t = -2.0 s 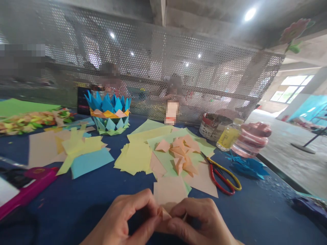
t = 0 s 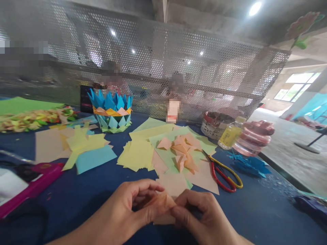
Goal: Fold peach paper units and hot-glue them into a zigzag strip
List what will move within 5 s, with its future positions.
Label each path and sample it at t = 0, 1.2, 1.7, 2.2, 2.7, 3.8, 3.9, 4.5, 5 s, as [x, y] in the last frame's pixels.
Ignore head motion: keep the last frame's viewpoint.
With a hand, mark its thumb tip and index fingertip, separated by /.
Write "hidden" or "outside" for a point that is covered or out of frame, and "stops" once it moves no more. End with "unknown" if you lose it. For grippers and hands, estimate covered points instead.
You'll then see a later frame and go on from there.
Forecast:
folded peach paper unit: [163, 203] [166, 197] [167, 195] [167, 190] [163, 211] [166, 206] [167, 206] [166, 208] [165, 211]
left hand: [170, 201]/[170, 193] [162, 196]/[158, 223] [160, 194]/[144, 222] [156, 187]/[148, 208] [161, 201]/[158, 200] [158, 204]/[165, 204] [160, 203]/[164, 209] [158, 203]/[160, 215] [156, 203]/[163, 218]
right hand: [170, 206]/[174, 224] [172, 197]/[177, 214] [173, 196]/[179, 213] [174, 191]/[180, 207] [167, 213]/[168, 221] [177, 208]/[165, 203] [175, 209]/[167, 208] [175, 209]/[167, 212] [178, 215]/[172, 227]

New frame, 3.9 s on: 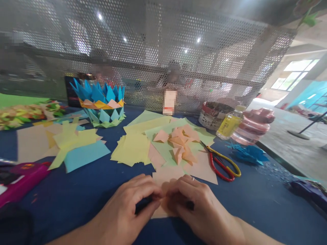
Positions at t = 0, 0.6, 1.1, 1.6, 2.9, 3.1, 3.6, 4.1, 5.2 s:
left hand: [158, 197]/[163, 202] [156, 197]/[158, 208] [154, 198]/[162, 212] [158, 196]/[166, 204] [153, 200]/[160, 216] [146, 203]/[163, 209] [147, 211]/[164, 207] [150, 212]/[159, 209] [148, 214]/[163, 211]
right hand: [174, 201]/[166, 201] [174, 202]/[166, 206] [177, 208]/[171, 220] [170, 199]/[167, 206] [173, 203]/[173, 218] [177, 203]/[172, 218] [178, 206]/[173, 219] [183, 206]/[179, 222] [184, 206]/[179, 220]

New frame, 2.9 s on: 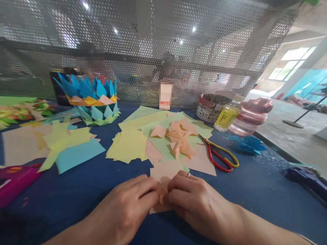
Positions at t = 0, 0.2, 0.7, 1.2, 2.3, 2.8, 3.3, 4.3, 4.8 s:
folded peach paper unit: [163, 197] [162, 198] [162, 198] [163, 198] [165, 199] [157, 203] [159, 205] [168, 147] [166, 145]
stack of peach paper squares: [165, 177] [165, 177] [165, 177] [165, 177] [165, 177] [165, 177] [165, 177] [159, 179] [159, 184]
left hand: [151, 195]/[158, 210] [144, 199]/[162, 203] [145, 207]/[162, 201] [147, 208]/[157, 203] [145, 210]/[162, 205] [138, 192]/[161, 186] [139, 178]/[156, 175] [145, 182]/[159, 184] [144, 178]/[155, 168]
right hand: [172, 197]/[172, 211] [175, 196]/[171, 212] [176, 199]/[172, 212] [182, 199]/[179, 214] [183, 198]/[178, 212] [166, 204]/[170, 196] [173, 206]/[177, 201] [173, 179]/[166, 163] [171, 183]/[168, 163]

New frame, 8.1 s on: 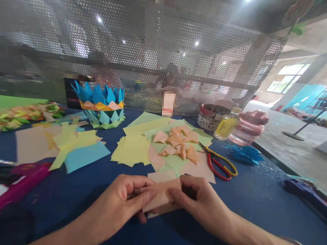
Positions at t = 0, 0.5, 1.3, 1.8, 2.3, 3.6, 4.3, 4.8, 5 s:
peach paper sheet: [161, 195] [159, 201] [159, 204] [153, 192] [157, 203] [167, 187] [166, 191] stops
left hand: [164, 193]/[162, 203] [165, 211]/[158, 220] [162, 213]/[148, 228] [155, 199]/[146, 211] [158, 210]/[142, 220] [153, 199]/[144, 208] [158, 194]/[150, 199] [155, 178]/[154, 191] [155, 188]/[156, 186]
right hand: [167, 190]/[175, 203] [174, 196]/[185, 213] [170, 214]/[174, 222] [176, 199]/[177, 203] [166, 218]/[166, 209] [174, 194]/[182, 203] [170, 201]/[171, 198] [174, 187]/[172, 174] [175, 189]/[172, 176]

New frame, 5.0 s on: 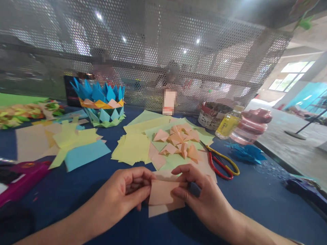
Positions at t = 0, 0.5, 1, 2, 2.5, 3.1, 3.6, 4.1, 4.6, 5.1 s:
peach paper sheet: [166, 191] [162, 193] [161, 192] [160, 188] [160, 189] [160, 189] [160, 190] [160, 191] [161, 192] [160, 201]
left hand: [156, 187]/[157, 185] [158, 198]/[160, 173] [148, 190]/[160, 172] [144, 201]/[154, 215] [141, 203]/[164, 209] [143, 204]/[164, 208] [143, 202]/[159, 215] [143, 206]/[159, 217] [143, 188]/[152, 202] [150, 207]/[159, 222]
right hand: [176, 188]/[173, 175] [176, 196]/[164, 203] [181, 188]/[173, 199] [167, 195]/[174, 200] [170, 194]/[175, 200] [169, 193]/[174, 199] [175, 194]/[171, 194] [170, 200]/[170, 190] [177, 194]/[169, 204] [174, 216]/[160, 228]

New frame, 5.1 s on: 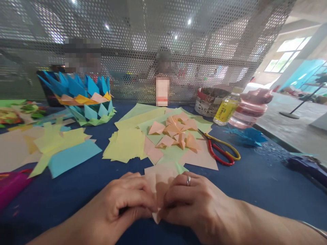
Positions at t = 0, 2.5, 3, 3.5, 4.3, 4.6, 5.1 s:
peach paper sheet: [159, 197] [156, 196] [158, 194] [161, 200] [155, 204] [155, 206] [160, 205]
right hand: [175, 212]/[160, 225] [177, 194]/[161, 201] [179, 177]/[163, 177] [177, 190]/[171, 205] [176, 205]/[160, 210] [166, 223]/[163, 219] [175, 215]/[161, 220]

